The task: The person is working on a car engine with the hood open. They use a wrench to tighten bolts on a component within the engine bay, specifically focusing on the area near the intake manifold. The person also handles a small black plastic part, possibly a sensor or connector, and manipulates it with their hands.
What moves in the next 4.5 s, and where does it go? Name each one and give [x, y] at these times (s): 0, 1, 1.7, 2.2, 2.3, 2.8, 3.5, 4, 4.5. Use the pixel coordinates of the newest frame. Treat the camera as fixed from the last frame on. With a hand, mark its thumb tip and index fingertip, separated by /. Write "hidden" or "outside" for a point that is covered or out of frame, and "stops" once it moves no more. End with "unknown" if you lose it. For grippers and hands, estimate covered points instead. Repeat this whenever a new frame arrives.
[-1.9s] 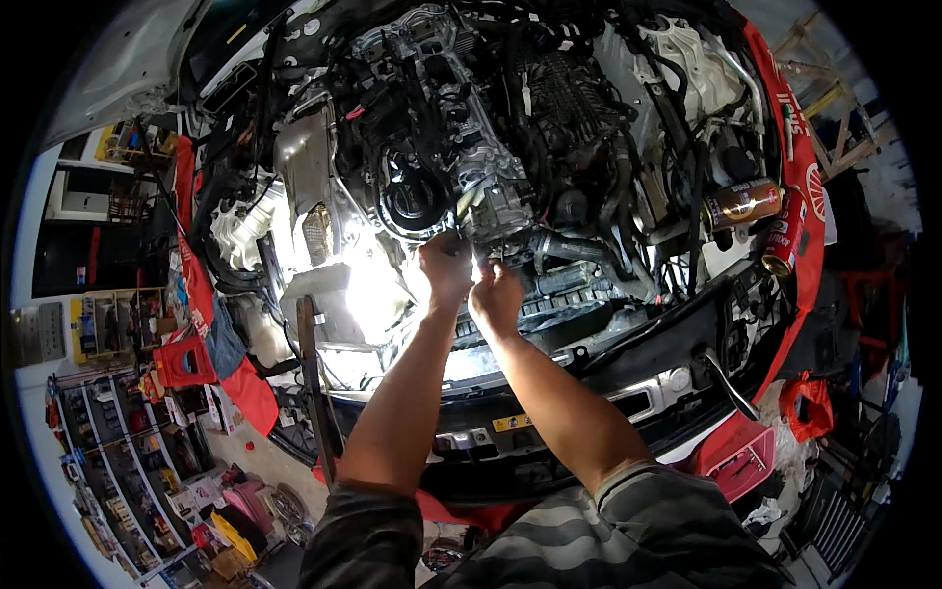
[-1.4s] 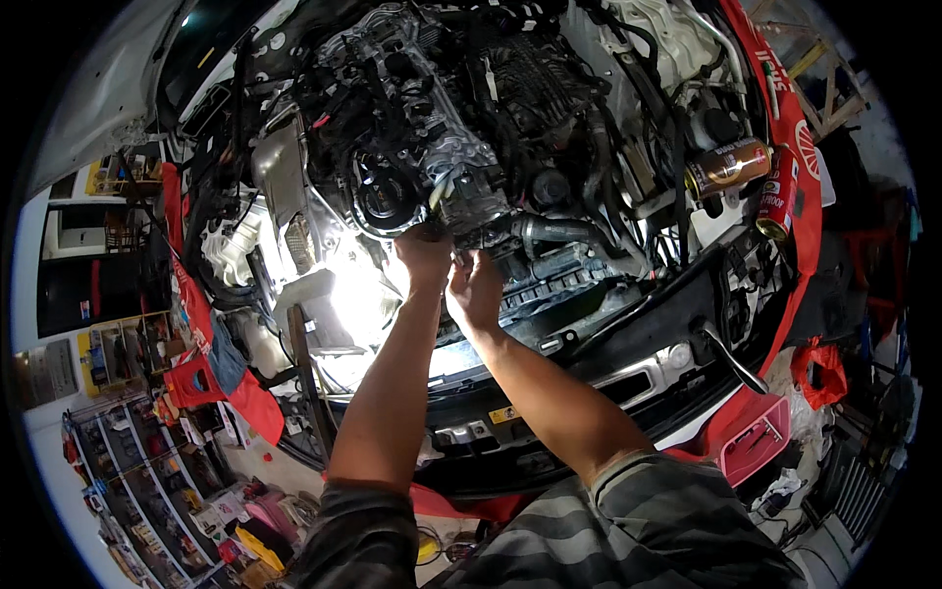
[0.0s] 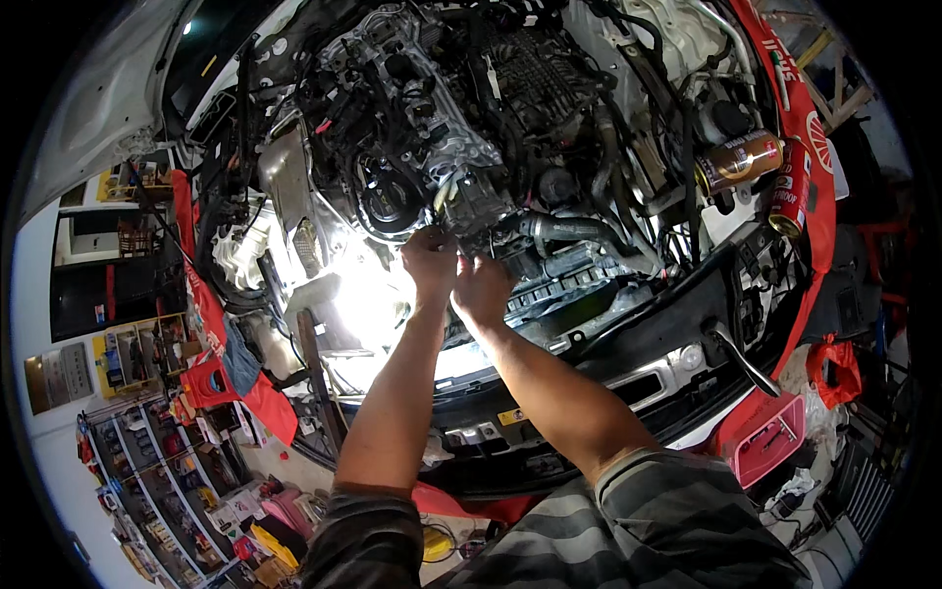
long chrome ratchet wrench: [745, 364] [745, 364] [745, 364] [745, 364] [745, 364] [745, 364] [742, 335] [524, 274] [528, 262]
metal socket extension: [459, 255] [460, 254] [448, 250] [453, 248] [451, 248] [462, 242] [474, 231] [476, 243] [480, 238]
left hand: [450, 235]/[441, 232] [450, 236]/[437, 231] [442, 247]/[437, 241] [445, 251]/[415, 243] [444, 259]/[416, 267] [469, 252]/[474, 267] [469, 250]/[482, 251] [477, 251]/[485, 248] [481, 249]/[490, 252]
right hand: [460, 257]/[472, 259] [458, 262]/[468, 260] [456, 266]/[463, 261] [456, 264]/[465, 262] [455, 262]/[465, 261] [472, 257]/[478, 256] [728, 340]/[741, 330] [490, 293]/[499, 269] [497, 270]/[496, 256]

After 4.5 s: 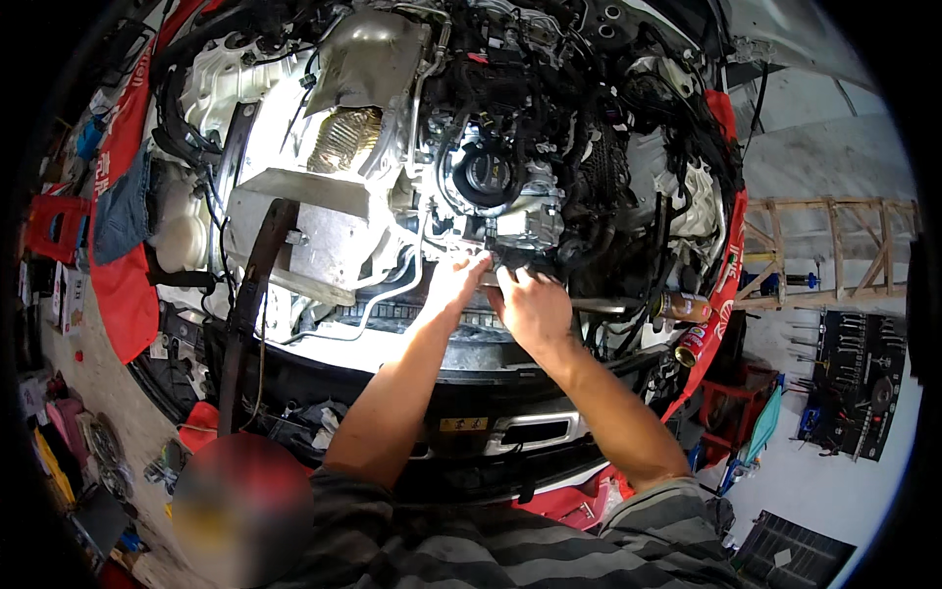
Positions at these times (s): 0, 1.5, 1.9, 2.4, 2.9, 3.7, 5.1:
long chrome ratchet wrench: [551, 299] [535, 290] [541, 293] [507, 284] [555, 290] [557, 299] [543, 291]
left hand: [487, 261]/[487, 267] [503, 251]/[492, 279] [493, 254]/[497, 271] [492, 254]/[502, 268] [494, 258]/[503, 270] [499, 262]/[503, 275] [506, 258]/[506, 268]
right hand: [505, 288]/[510, 276] [545, 283]/[519, 286] [525, 280]/[530, 284] [503, 259]/[503, 279] [544, 265]/[530, 277] [553, 273]/[540, 281] [530, 270]/[515, 268]

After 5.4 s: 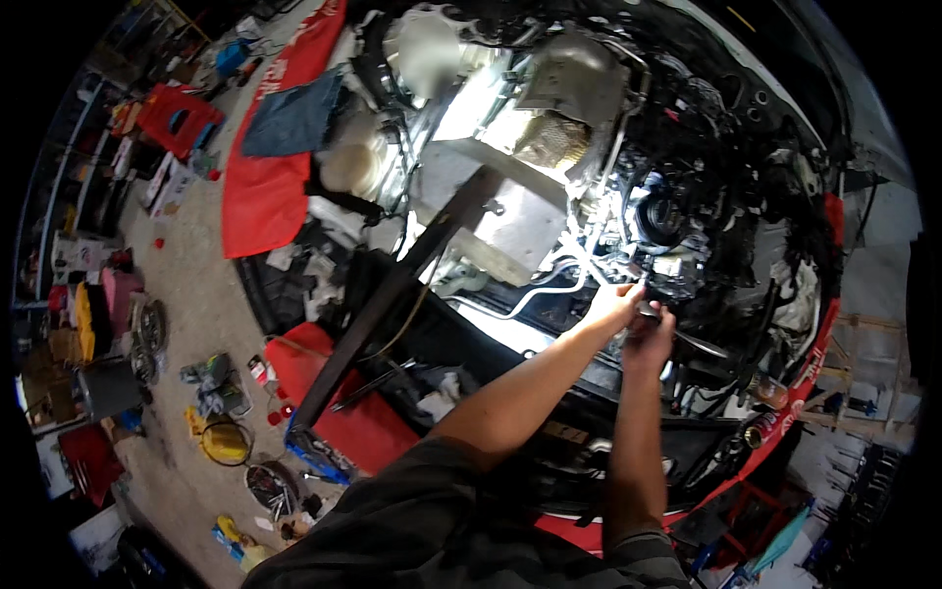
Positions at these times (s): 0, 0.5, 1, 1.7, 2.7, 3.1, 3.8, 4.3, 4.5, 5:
long chrome ratchet wrench: [681, 334] [680, 328] [670, 332] [668, 327] [673, 334] [667, 329] [659, 332] [681, 340] [688, 334] [644, 339]
left hand: [649, 298]/[644, 300] [367, 329]/[359, 314] [272, 182]/[252, 203] [275, 189]/[255, 199] [291, 178]/[285, 172] [628, 294]/[625, 309] [635, 294]/[631, 305] [641, 296]/[640, 310] [642, 298]/[644, 310] [644, 293]/[647, 307]
right hand: [667, 307]/[656, 306] [674, 300]/[663, 297] [661, 305]/[650, 304] [656, 298]/[646, 305] [663, 311]/[653, 310] [657, 311]/[646, 311] [653, 319]/[646, 313] [660, 314]/[651, 313] [656, 307]/[650, 308] [646, 307]/[642, 313]

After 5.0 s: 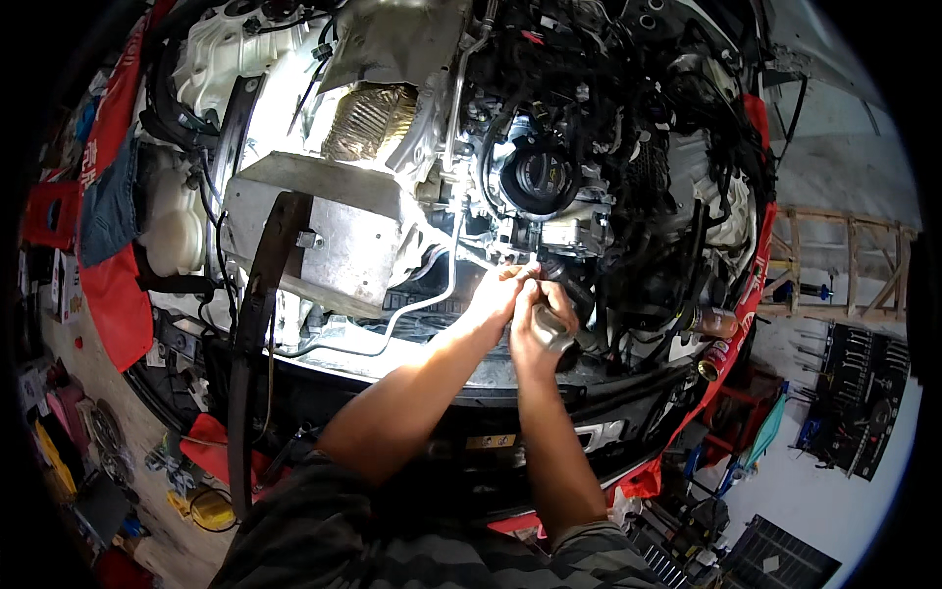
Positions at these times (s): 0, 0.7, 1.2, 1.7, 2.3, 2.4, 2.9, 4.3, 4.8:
long chrome ratchet wrench: [548, 322] [597, 305] [608, 304] [557, 321] [600, 300] [599, 303] [594, 305] [616, 307] [619, 296]
left hand: [536, 266]/[545, 280] [548, 267]/[551, 281] [537, 269]/[543, 279] [535, 269]/[543, 277] [541, 268]/[544, 279] [542, 267]/[546, 280] [544, 265]/[547, 281] [551, 263]/[551, 274] [557, 260]/[550, 285]
right hand: [542, 285]/[539, 290] [568, 280]/[555, 279] [559, 278]/[550, 278] [549, 280]/[544, 280] [570, 279]/[555, 277] [569, 279]/[553, 277] [568, 277]/[551, 279] [571, 276]/[562, 279] [575, 272]/[567, 272]

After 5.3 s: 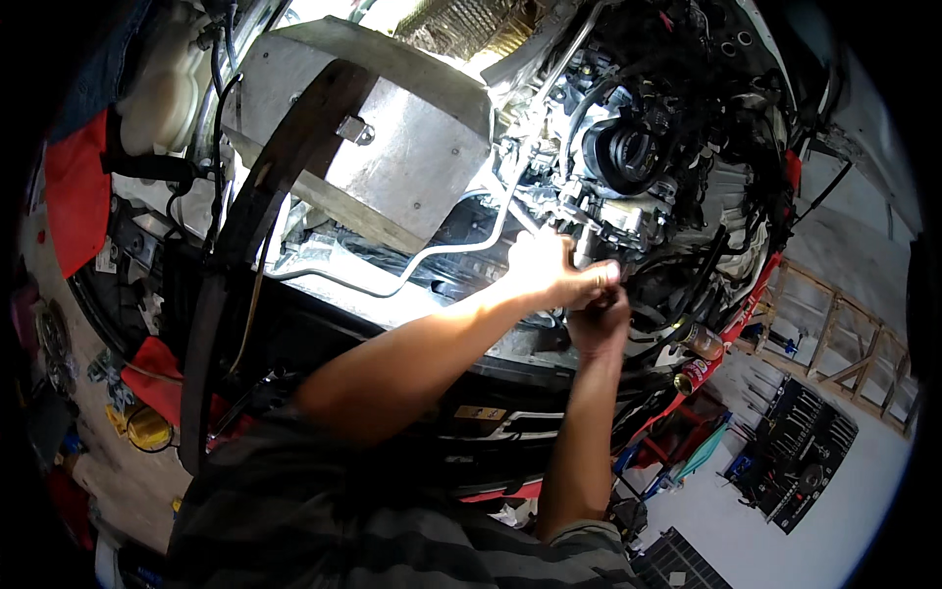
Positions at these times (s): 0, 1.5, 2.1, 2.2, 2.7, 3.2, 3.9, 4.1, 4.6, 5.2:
long chrome ratchet wrench: [633, 306] [627, 287] [615, 283] [582, 271] [609, 291] [593, 283] [625, 282] [623, 283] [636, 283] [576, 278]
metal socket extension: [584, 247] hidden [560, 226] [566, 229] [561, 228] [567, 230] [565, 218] stops
left hand: [608, 270]/[565, 256] [574, 272]/[553, 249] [540, 257]/[541, 228] [536, 257]/[543, 230] [554, 245]/[551, 256] [562, 244]/[553, 253] [567, 227]/[568, 245] [570, 231]/[573, 249] [574, 234]/[576, 247] [570, 235]/[572, 240]
right hand: [623, 278]/[610, 281] [635, 264]/[609, 269] [596, 257]/[577, 260] [587, 251]/[567, 259] [596, 259]/[577, 261] [585, 258]/[575, 256] [601, 263]/[588, 259] [606, 264]/[593, 263] [598, 261]/[588, 262] [576, 260]/[578, 259]

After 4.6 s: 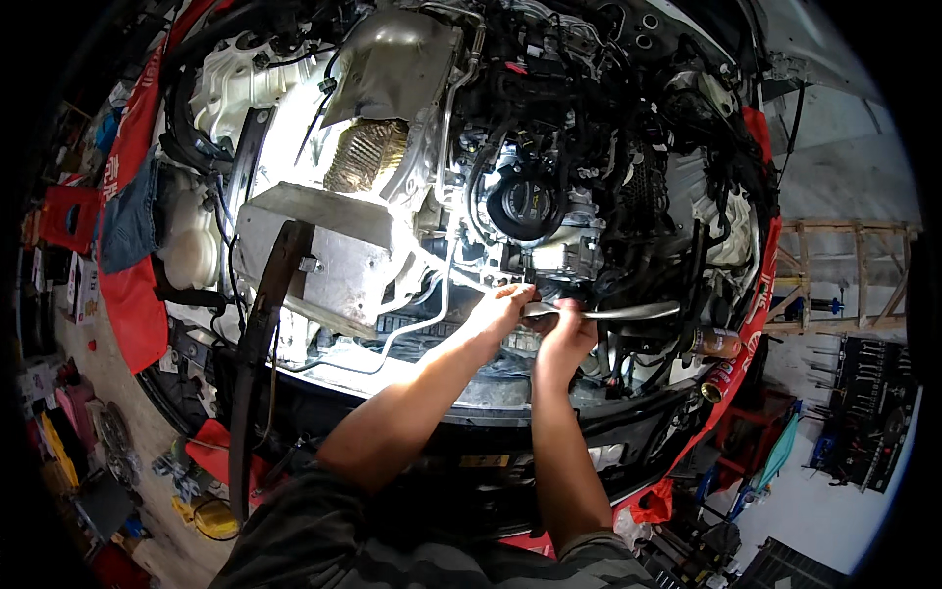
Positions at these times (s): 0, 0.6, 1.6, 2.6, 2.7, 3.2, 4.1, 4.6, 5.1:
long chrome ratchet wrench: [601, 314] [532, 327] [589, 327] [582, 341] [566, 340] [603, 328] [585, 328] [564, 306] [591, 329]
left hand: [532, 288]/[540, 299] [531, 290]/[536, 294] [531, 280]/[536, 289] [534, 282]/[535, 296] [533, 283]/[534, 297] [542, 297]/[540, 315] [549, 302]/[526, 316] [525, 297]/[518, 304] [541, 291]/[525, 308]
right hand: [558, 306]/[549, 309] [527, 311]/[530, 310] [553, 304]/[542, 309] [543, 308]/[538, 296] [540, 307]/[536, 296] [571, 300]/[555, 294] [570, 337]/[606, 335] [574, 314]/[585, 314] [594, 329]/[604, 324]

